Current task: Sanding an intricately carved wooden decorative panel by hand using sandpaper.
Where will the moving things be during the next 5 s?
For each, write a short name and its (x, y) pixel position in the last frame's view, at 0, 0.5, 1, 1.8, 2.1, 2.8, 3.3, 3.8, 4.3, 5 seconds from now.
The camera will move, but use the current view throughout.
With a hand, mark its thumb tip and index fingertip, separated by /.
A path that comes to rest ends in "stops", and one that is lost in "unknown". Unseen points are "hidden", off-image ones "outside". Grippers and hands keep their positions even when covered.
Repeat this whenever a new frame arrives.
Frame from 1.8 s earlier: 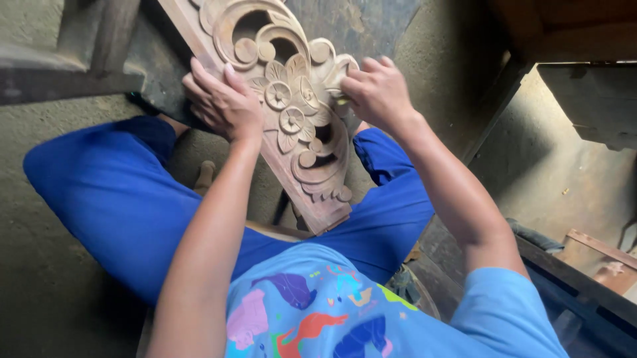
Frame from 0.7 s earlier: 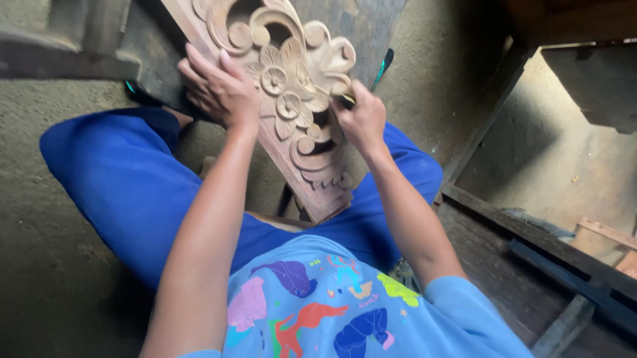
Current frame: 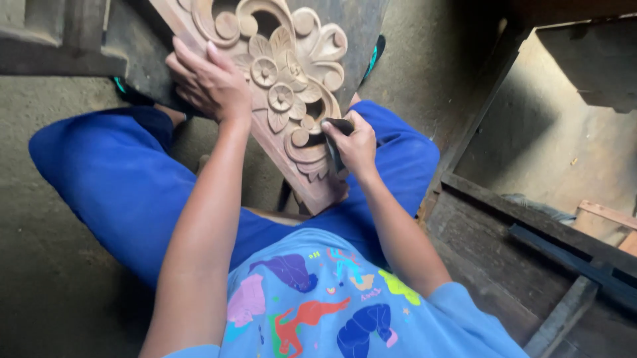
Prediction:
carved wooden floral panel: (273, 67) (276, 68) (275, 69) (279, 60) (286, 59) (291, 60) (288, 60) (281, 59) (277, 63) (277, 62)
folded dark gray sandpaper: (335, 137) (332, 142) (334, 146) (276, 130) (288, 121) (301, 119) (299, 123) (299, 119) (295, 131) (239, 129)
left hand: (210, 44)/(176, 40) (211, 43)/(178, 39) (213, 45)/(179, 41) (282, 130)/(282, 128) (289, 123)/(290, 120) (297, 122)/(298, 116) (296, 127)/(300, 120) (300, 121)/(300, 119) (292, 128)/(298, 122) (289, 123)/(293, 125)
right hand: (327, 117)/(342, 123) (327, 121)/(342, 128) (322, 133)/(333, 137) (322, 141)/(326, 131) (338, 98)/(344, 87) (338, 92)/(346, 89) (338, 91)/(347, 89) (333, 94)/(343, 90) stops

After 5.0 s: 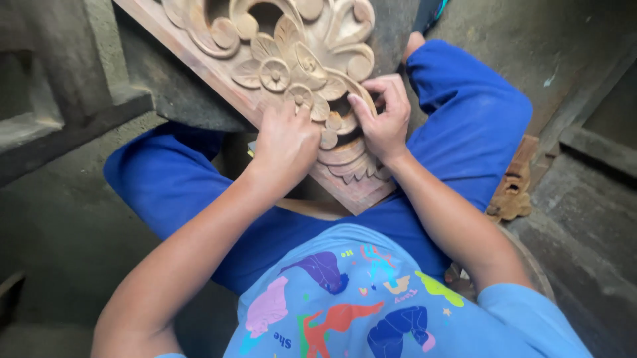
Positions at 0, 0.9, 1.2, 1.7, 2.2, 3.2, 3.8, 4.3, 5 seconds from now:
carved wooden floral panel: (283, 65) (286, 65) (286, 65) (289, 69) (289, 70) (289, 99) (289, 97) (294, 72) (290, 74)
folded dark gray sandpaper: (253, 149) (302, 193) (352, 191) (423, 208) (417, 217) (336, 234) (408, 182) (403, 150) (399, 157)
left hand: (308, 131)/(313, 133) (309, 176)/(307, 175) (330, 174)/(316, 150) (337, 155)/(324, 133) (333, 160)/(316, 133) (325, 203)/(326, 199) (348, 101)/(340, 70) (306, 63)/outside (287, 29)/outside
right hand: (349, 93)/(363, 83) (357, 145)/(366, 128) (362, 188)/(365, 194) (432, 210)/(429, 210) (427, 221)/(424, 222) (332, 256)/(347, 232) (398, 201)/(408, 189) (383, 178)/(399, 161) (388, 174)/(398, 157)

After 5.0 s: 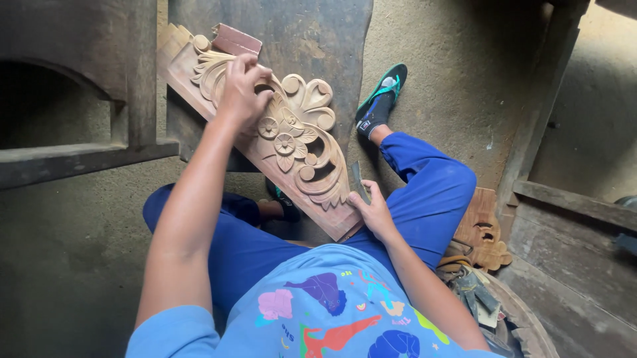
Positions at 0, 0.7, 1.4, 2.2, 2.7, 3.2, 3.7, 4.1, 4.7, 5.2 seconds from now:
carved wooden floral panel: (274, 122) (270, 119) (280, 110) (274, 109) (275, 114) (273, 113) (272, 119) stops
folded dark gray sandpaper: (358, 182) (288, 150) (270, 107) (267, 92) (264, 98) (263, 89) (264, 108) (259, 86) (264, 105) (263, 110)
left hand: (271, 94)/(270, 76) (294, 143)/(290, 143) (273, 104)/(270, 106) (272, 95)/(267, 98) (270, 98)/(262, 99) (269, 91)/(261, 93) (274, 103)/(267, 104) (267, 87)/(262, 91) (270, 100)/(265, 101) (270, 105)/(262, 109)
right hand: (351, 195)/(359, 184) (285, 193)/(293, 170) (302, 160)/(305, 147) (300, 160)/(304, 154) stops

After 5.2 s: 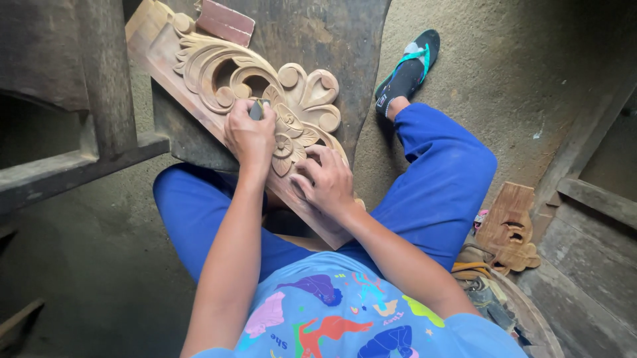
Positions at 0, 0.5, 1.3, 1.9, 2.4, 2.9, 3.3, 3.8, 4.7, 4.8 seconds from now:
carved wooden floral panel: (267, 119) (266, 120) (267, 118) (268, 116) (268, 116) (294, 144) (352, 177) (266, 169) (244, 150) (246, 150)
folded dark gray sandpaper: (257, 109) (257, 115) (261, 104) (287, 172) (392, 203) (415, 221) (524, 249) (375, 210) (286, 155) (284, 151)
left hand: (265, 104)/(256, 108) (264, 108)/(257, 112) (268, 99)/(261, 104) (272, 154)/(259, 147) (292, 207)/(274, 197) (291, 214)/(274, 206) (342, 182)/(336, 169) (256, 206)/(234, 201) (237, 169)/(229, 155) (233, 167)/(228, 155)
right hand: (291, 173)/(299, 165) (292, 172)/(299, 165) (292, 171)/(300, 164) (286, 214)/(302, 182) (376, 219)/(381, 208) (393, 243)/(415, 221) (511, 263)/(522, 258) (378, 223)/(369, 209) (278, 172)/(278, 138) (282, 176)/(275, 138)

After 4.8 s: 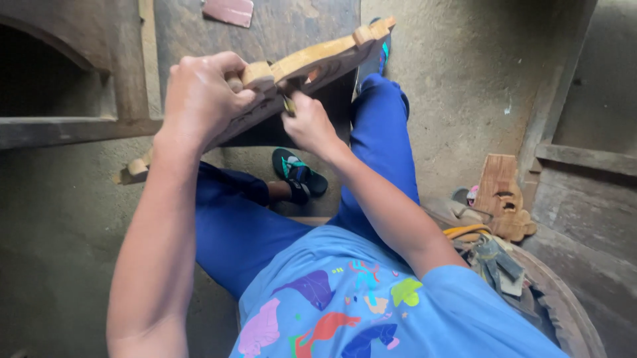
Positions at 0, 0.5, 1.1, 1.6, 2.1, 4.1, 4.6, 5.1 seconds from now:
carved wooden floral panel: (254, 99) (257, 100) (259, 103) (259, 108) (256, 93) hidden (221, 95) (258, 102)
folded dark gray sandpaper: (289, 97) (288, 110) (290, 111) (293, 110) (315, 126) (322, 124) stops
gray sandpaper with yellow backing: (496, 261) (496, 261) (496, 261) (496, 261) (496, 261) (495, 254) (517, 218) outside
left hand: (250, 92)/(244, 81) (253, 95)/(245, 87) (262, 94)/(250, 81) (259, 95)/(249, 90) (251, 87)/(246, 76) unknown
right hand: (290, 121)/(279, 87) (302, 127)/(293, 106) (300, 129)/(284, 96) (300, 129)/(285, 95) (330, 156)/(306, 119) (502, 269)/(501, 271) (506, 217)/(505, 227) (397, 5)/outside

